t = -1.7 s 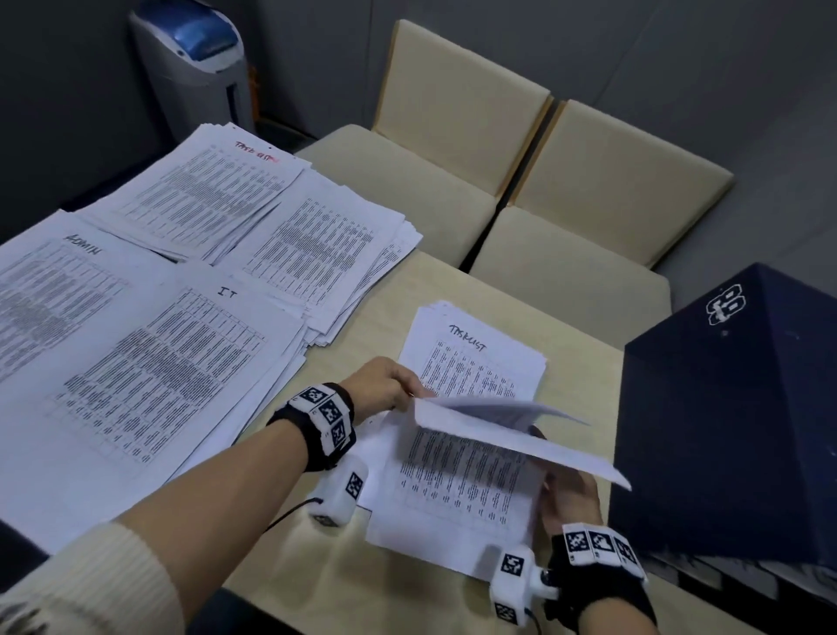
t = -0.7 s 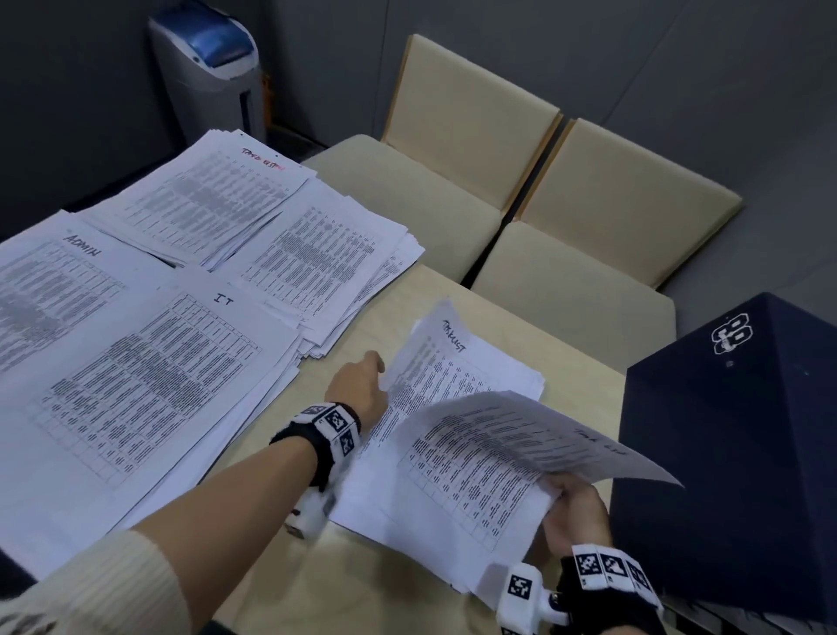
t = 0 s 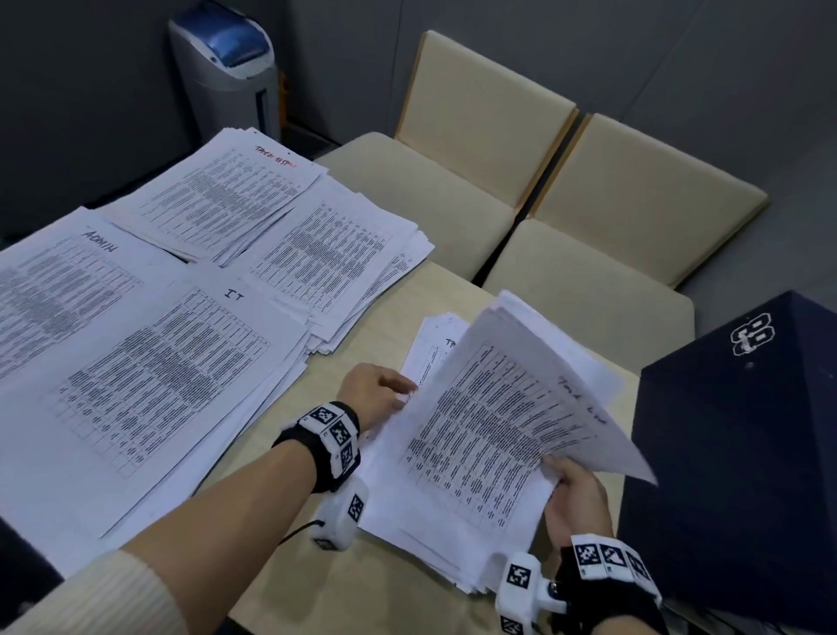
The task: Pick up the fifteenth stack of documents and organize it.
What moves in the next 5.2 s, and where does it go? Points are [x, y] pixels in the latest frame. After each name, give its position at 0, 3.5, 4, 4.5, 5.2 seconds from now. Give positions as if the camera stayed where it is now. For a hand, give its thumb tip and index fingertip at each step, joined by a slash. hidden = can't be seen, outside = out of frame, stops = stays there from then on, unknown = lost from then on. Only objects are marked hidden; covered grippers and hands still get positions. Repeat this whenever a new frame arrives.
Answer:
bunch of printed sheets headed Task list: [490, 439] hidden [513, 429] [507, 332] [345, 287]
left hand: [388, 408]/[410, 391] [395, 417]/[372, 420] [427, 406]/[433, 389] [446, 327]/[413, 320] [237, 303]/[248, 315]

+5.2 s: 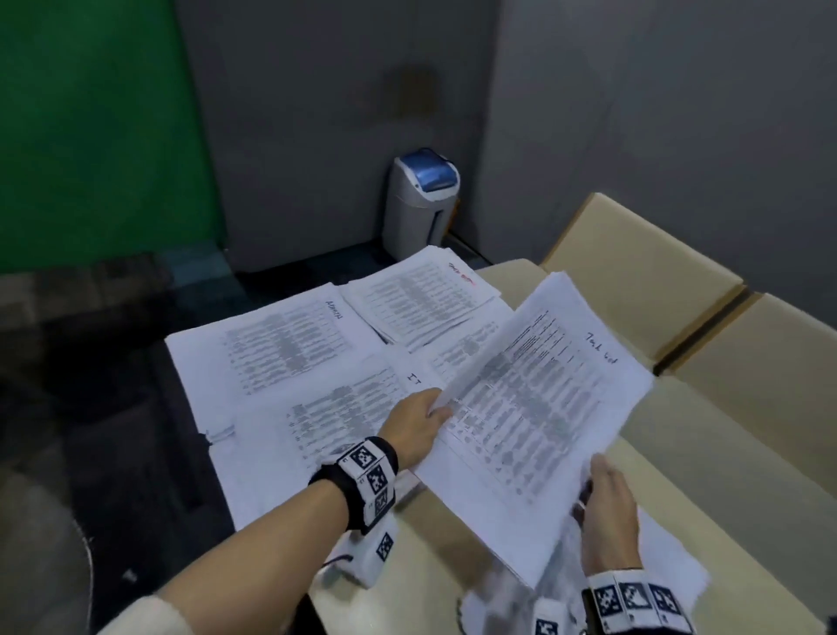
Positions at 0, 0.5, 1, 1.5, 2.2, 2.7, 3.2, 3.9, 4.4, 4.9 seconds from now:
bunch of printed sheets headed Task list: [530, 412] [428, 277] [424, 290] stops
bunch of printed sheets headed ADMIN: [654, 563] [654, 563] [654, 563] [654, 563] [654, 563] [569, 614] outside outside outside [617, 630]
left hand: [453, 402]/[452, 412] [379, 263]/[379, 270] [391, 270]/[389, 256] [505, 392]/[499, 397] [540, 536]/[528, 538] [552, 559]/[531, 550] [537, 523]/[537, 525] [528, 571]/[509, 555] [526, 527]/[517, 540] [566, 552]/[549, 554]

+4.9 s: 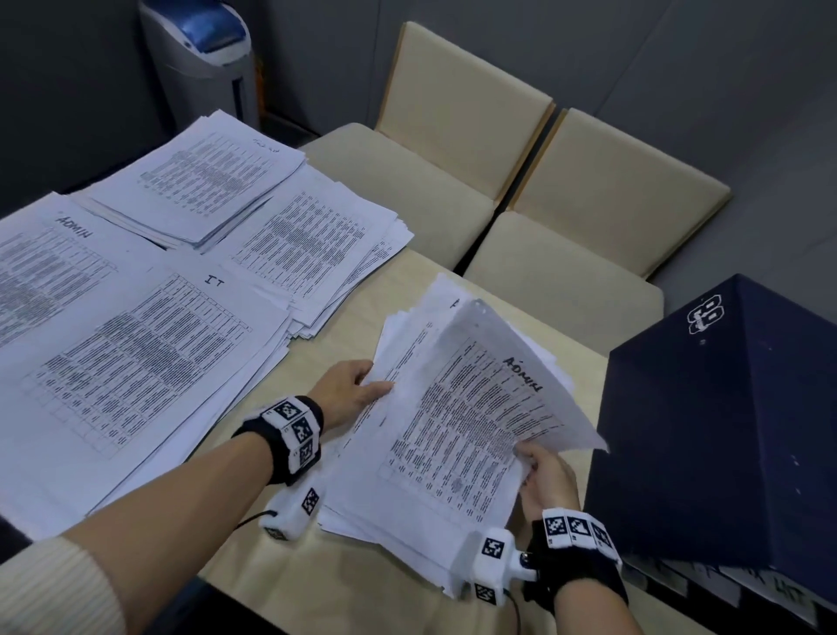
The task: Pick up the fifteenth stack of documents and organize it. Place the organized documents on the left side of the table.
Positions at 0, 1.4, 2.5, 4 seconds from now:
bunch of printed sheets headed ADMIN: [468, 426] [482, 323] [159, 260] [10, 293]
left hand: [394, 386]/[382, 394] [426, 305]/[424, 326] [37, 298]/[43, 309] [371, 385]/[360, 384]
right hand: [512, 452]/[514, 450] [545, 351]/[553, 334] [305, 371]/[302, 383] [489, 443]/[506, 457]

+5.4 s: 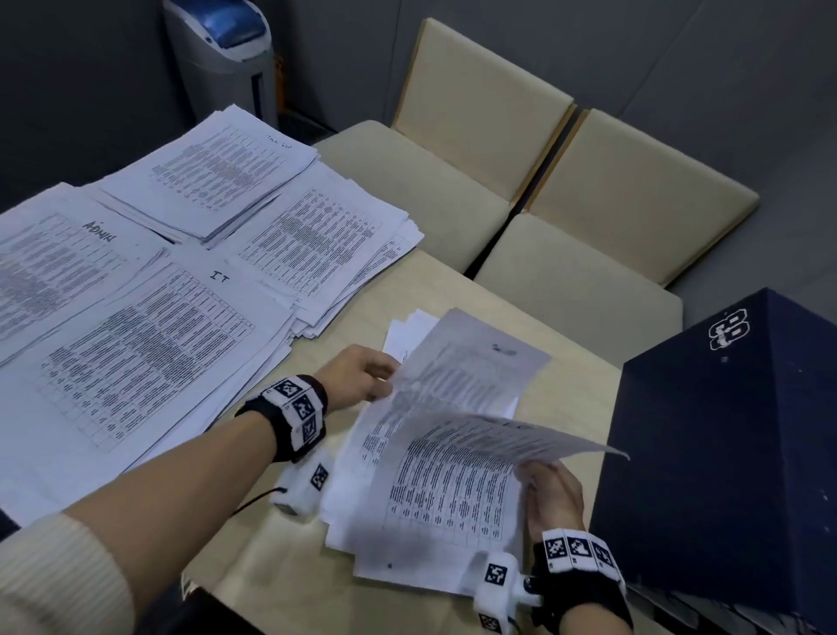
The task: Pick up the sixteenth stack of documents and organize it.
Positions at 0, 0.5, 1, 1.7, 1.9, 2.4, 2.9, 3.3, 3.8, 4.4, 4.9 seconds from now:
bunch of printed sheets headed TASK LIST: [460, 469] [468, 437] [476, 403] [427, 298] [327, 264] [187, 135] [211, 168] stops
bunch of printed sheets headed IT: hidden [428, 410] [428, 410] [428, 410] [428, 410] [428, 410] [428, 410] [428, 410] [428, 410] [450, 437] [486, 459]
left hand: [386, 390]/[403, 380] [384, 406]/[361, 395] [430, 372]/[423, 378] [346, 335]/[333, 346] [239, 291]/[243, 301] [123, 153]/[124, 160] [128, 139]/[106, 124] [234, 216]/[233, 223] [361, 399]/[351, 380] [372, 400]/[357, 393] [387, 370]/[358, 392]

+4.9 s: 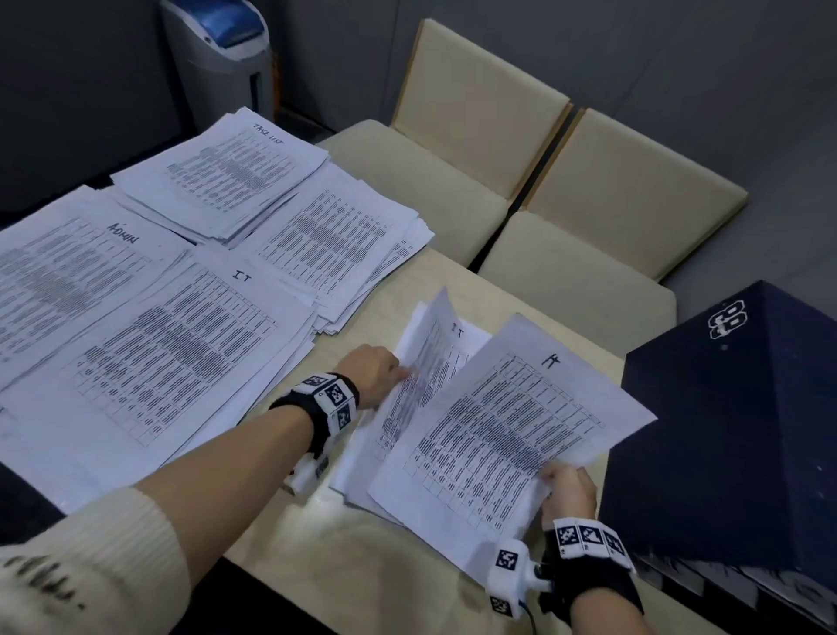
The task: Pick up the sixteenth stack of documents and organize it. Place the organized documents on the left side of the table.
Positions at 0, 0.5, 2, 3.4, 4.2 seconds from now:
bunch of printed sheets headed IT: [504, 445] [478, 422] [501, 390] [176, 350] [173, 354]
left hand: [410, 363]/[383, 384] [412, 368]/[400, 360] [429, 387]/[449, 363] [103, 362]/[78, 359] [392, 379]/[380, 367]
right hand: [544, 475]/[544, 470] [516, 440]/[521, 443] [541, 414]/[545, 411] [392, 391]/[406, 392] [514, 452]/[529, 458]

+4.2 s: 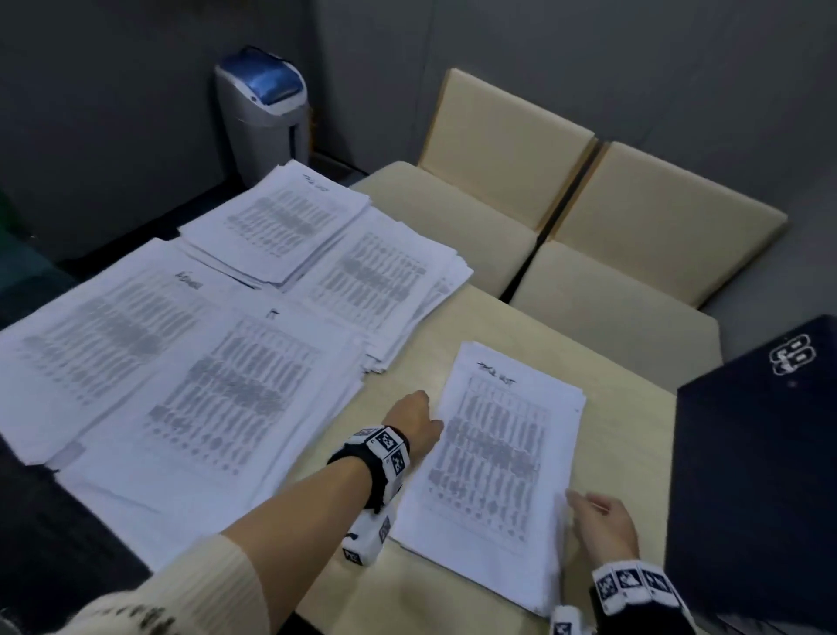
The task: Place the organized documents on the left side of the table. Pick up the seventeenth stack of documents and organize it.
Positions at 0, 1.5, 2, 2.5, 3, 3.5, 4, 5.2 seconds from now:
bunch of printed sheets headed TASK LIST: [490, 458] [550, 486] [529, 502] [533, 500] [542, 482] [561, 472] [548, 467] [556, 457]
left hand: [437, 417]/[423, 404] [444, 415]/[431, 432] [451, 427]/[435, 409] [437, 413]/[428, 426] [450, 444]/[474, 437] [442, 422]/[431, 425] [462, 418]/[467, 424] [444, 418]/[422, 412]
right hand: [565, 494]/[581, 500] [600, 505]/[602, 503] [602, 488]/[594, 483] [613, 500]/[614, 495] [590, 493]/[581, 483] [608, 484]/[611, 476] [598, 473]/[606, 473] [602, 470]/[613, 467]

